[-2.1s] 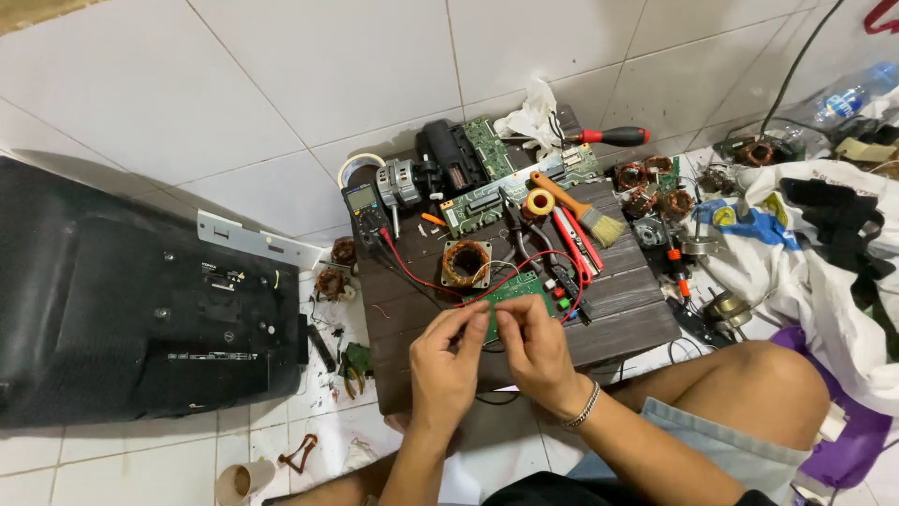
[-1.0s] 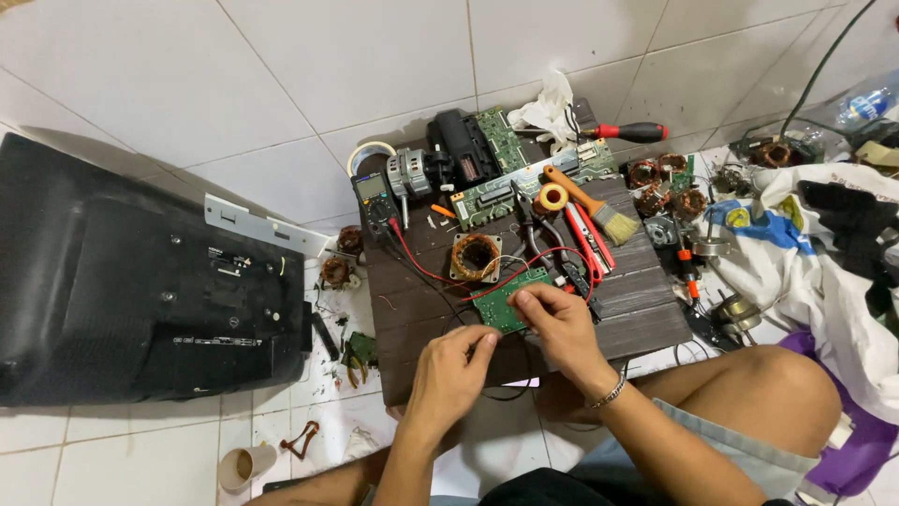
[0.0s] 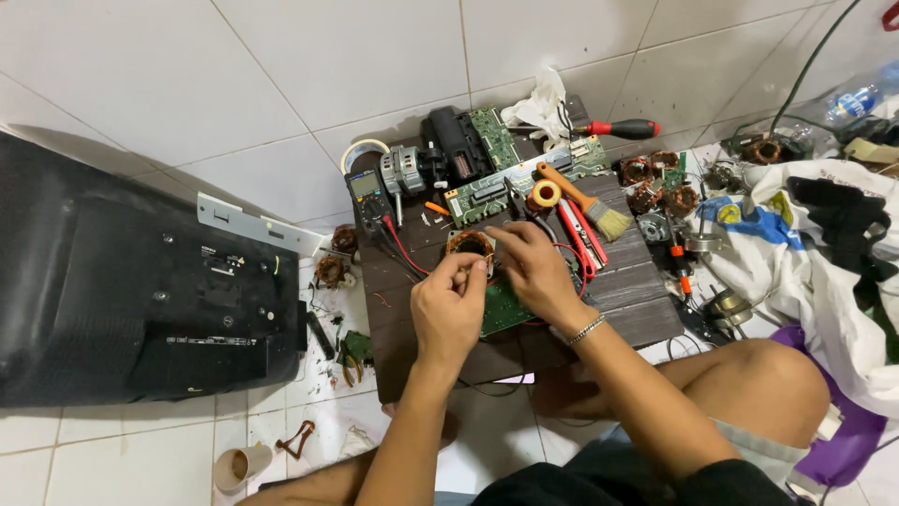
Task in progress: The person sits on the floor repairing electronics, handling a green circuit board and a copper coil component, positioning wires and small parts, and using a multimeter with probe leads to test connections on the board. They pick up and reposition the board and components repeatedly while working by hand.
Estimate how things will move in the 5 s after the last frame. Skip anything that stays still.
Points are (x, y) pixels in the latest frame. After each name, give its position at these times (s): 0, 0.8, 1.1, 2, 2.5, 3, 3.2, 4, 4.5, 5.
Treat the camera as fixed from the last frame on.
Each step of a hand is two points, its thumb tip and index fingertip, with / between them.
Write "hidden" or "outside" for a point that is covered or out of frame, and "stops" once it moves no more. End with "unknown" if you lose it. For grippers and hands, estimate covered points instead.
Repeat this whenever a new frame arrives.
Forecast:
thin copper wire: (489, 257) (482, 260) (483, 259) (489, 248) (487, 241) (486, 226) (518, 213) (465, 218) (474, 205) (471, 184)
left hand: (479, 267)/(484, 266) (467, 253)/(466, 257) (467, 252)/(466, 255) (471, 248)/(470, 251) (476, 246)/(473, 249) (448, 249)/(446, 249) (413, 232)/(407, 239) (463, 233)/(463, 212) (463, 192)/(471, 201) (428, 120)/(447, 132)
right hand: (502, 254)/(488, 234) (496, 270)/(489, 264) (495, 269)/(488, 264) (505, 244)/(495, 235) (495, 239)/(492, 238) (524, 210)/(524, 209) (548, 196)/(539, 200) (474, 214)/(468, 220) (489, 230)/(482, 220) (525, 244)/(505, 229)

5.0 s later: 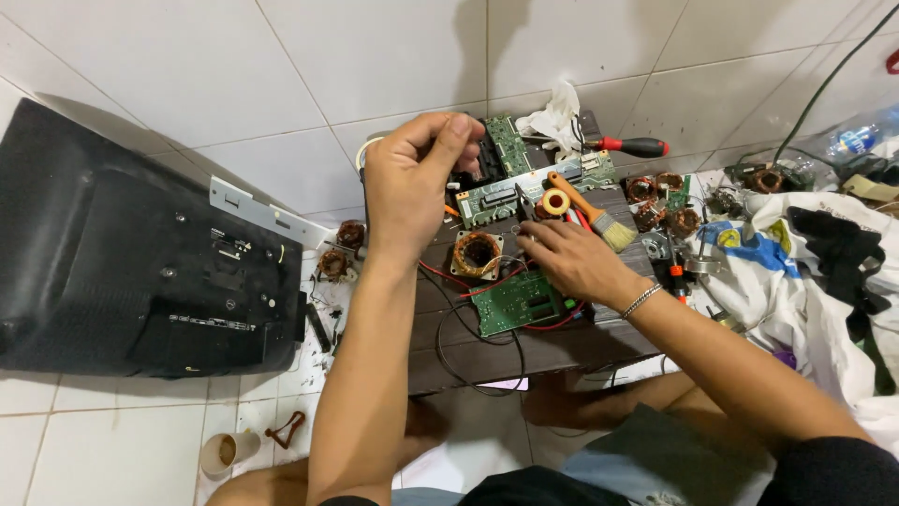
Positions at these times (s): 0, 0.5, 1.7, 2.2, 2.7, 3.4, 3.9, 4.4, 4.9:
thin copper wire: (499, 183) (485, 160) (622, 180) (527, 221) (530, 261) (544, 258) (626, 192) (566, 246) (492, 293)
left hand: (464, 118)/(480, 132) (443, 80)/(466, 88) (525, 238)/(527, 233) (518, 226)/(527, 219) (508, 274)/(489, 226) (507, 274)/(490, 227) (497, 256)/(478, 223) (562, 232)/(577, 229) (396, 288)/(400, 296)
right hand: (537, 252)/(518, 235) (566, 275)/(526, 258) (766, 117)/(726, 137) (527, 225)/(509, 229) (545, 267)/(543, 266) (563, 255)/(562, 262) (699, 169)/(673, 164) (551, 286)/(557, 297) (602, 303)/(584, 301)

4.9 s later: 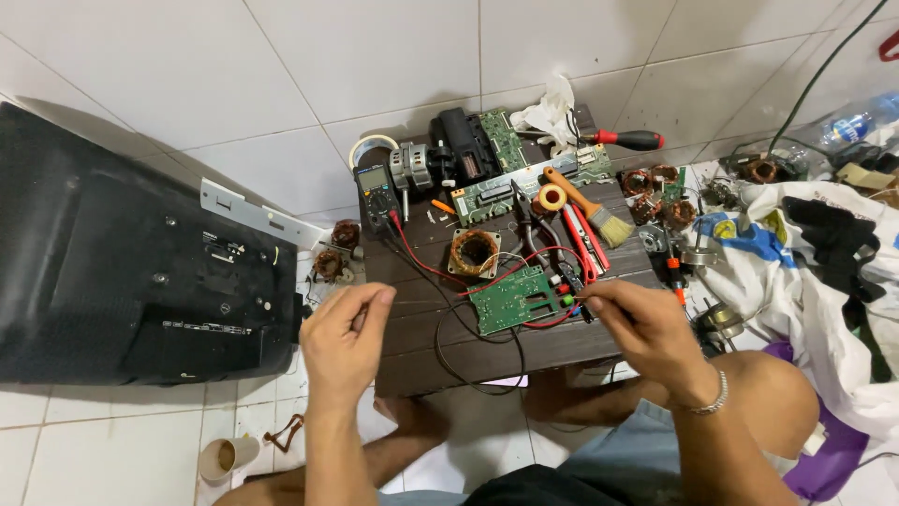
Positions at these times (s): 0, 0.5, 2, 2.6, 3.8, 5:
thin copper wire: (485, 292) (445, 290) (493, 269) (487, 271) (495, 252) (495, 252)
left hand: (388, 289)/(393, 297) (281, 278)/(274, 291) (457, 263)/(466, 260) (472, 267)/(478, 270) (463, 255)/(462, 257) (468, 253)/(466, 255)
right hand: (595, 300)/(577, 297) (624, 304)/(617, 302) (524, 276)/(514, 281) (506, 285)/(493, 272) (521, 240)/(519, 238) (513, 244)/(512, 237)

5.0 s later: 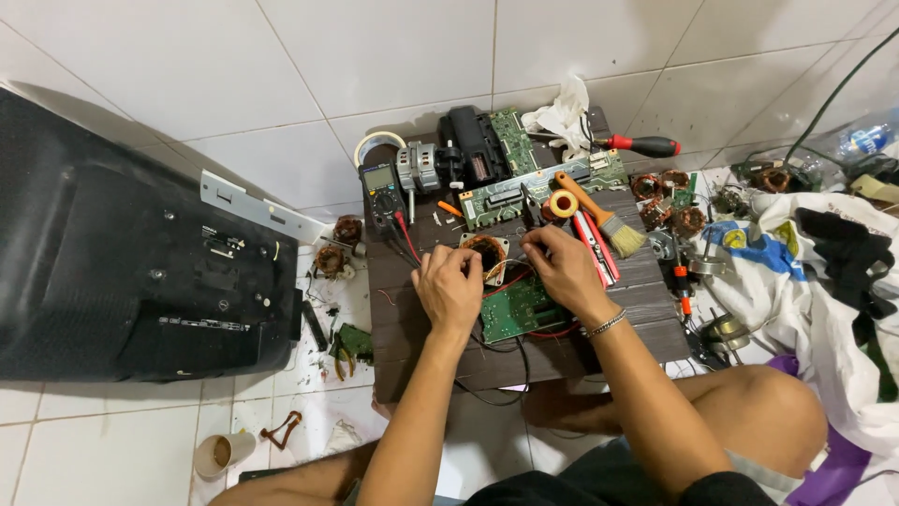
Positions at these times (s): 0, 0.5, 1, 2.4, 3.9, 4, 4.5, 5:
thin copper wire: (506, 257) (504, 257) (504, 257) (489, 249) (504, 255) stops
right hand: (525, 249)/(524, 243) (523, 249)/(521, 246) (520, 249)/(519, 246) (496, 249)/(496, 247) (525, 240)/(520, 236) (525, 241)/(521, 236) (523, 243)/(518, 240) (520, 243)/(514, 239)

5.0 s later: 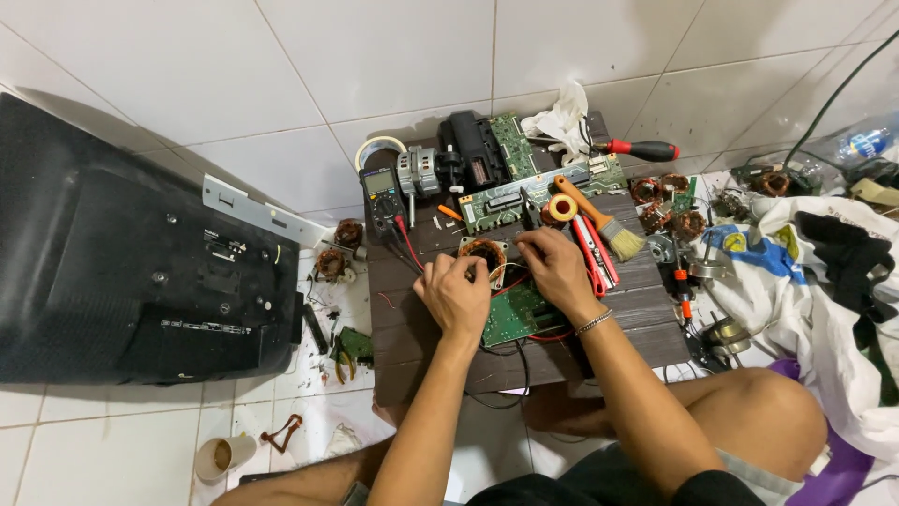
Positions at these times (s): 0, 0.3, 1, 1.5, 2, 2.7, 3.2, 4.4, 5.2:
thin copper wire: (504, 257) (499, 244) (510, 239) (500, 232) (510, 235) (508, 244) (513, 231) (518, 190) (556, 152)
left hand: (482, 263)/(478, 263) (485, 258)/(479, 258) (494, 255)/(494, 265) (491, 255)/(499, 232) (501, 250)/(499, 263) (472, 228)/(502, 212) (499, 241)/(507, 234) (516, 150)/(541, 160) (518, 201)/(512, 143)
right hand: (521, 246)/(515, 242) (510, 243)/(501, 234) (519, 225)/(519, 228) (505, 231)/(501, 234) (520, 222)/(514, 224) (509, 238)/(505, 239) (537, 216)/(527, 217) (518, 207)/(503, 207) (601, 125)/(581, 133)

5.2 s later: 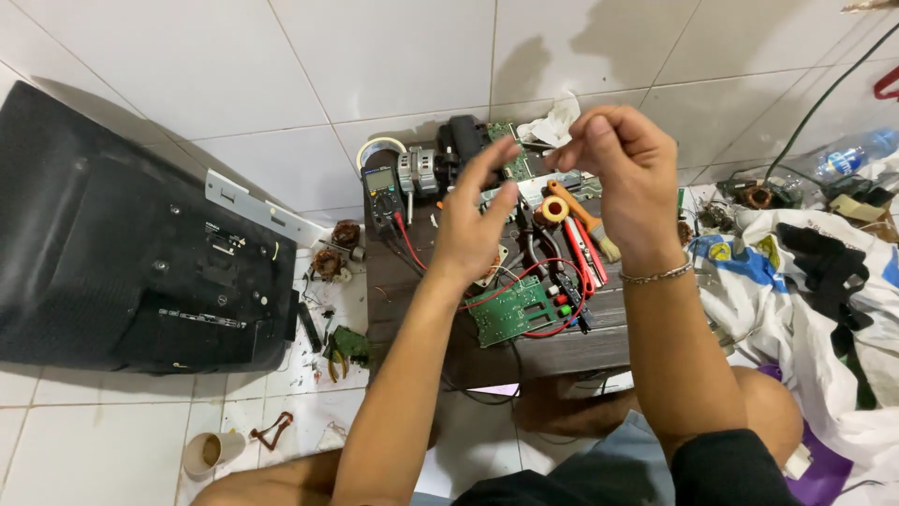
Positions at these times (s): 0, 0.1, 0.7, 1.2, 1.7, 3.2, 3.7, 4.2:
thin copper wire: (551, 146) (625, 64) (693, 167) (538, 219) (532, 229) (510, 234) (499, 260) (438, 267)
left hand: (514, 193)/(509, 139) (543, 212)/(544, 191) (526, 223)/(524, 221) (545, 194)/(549, 203) (507, 258)/(490, 231) (504, 232)/(510, 222) (465, 232)/(487, 234) (267, 210)/(290, 199)
right hand: (592, 122)/(575, 129) (642, 97)/(619, 101) outside/(880, 61) (509, 235)/(510, 248) (557, 213)/(548, 216) (521, 244)/(516, 242) (505, 272)/(498, 268) (579, 288)/(570, 288)

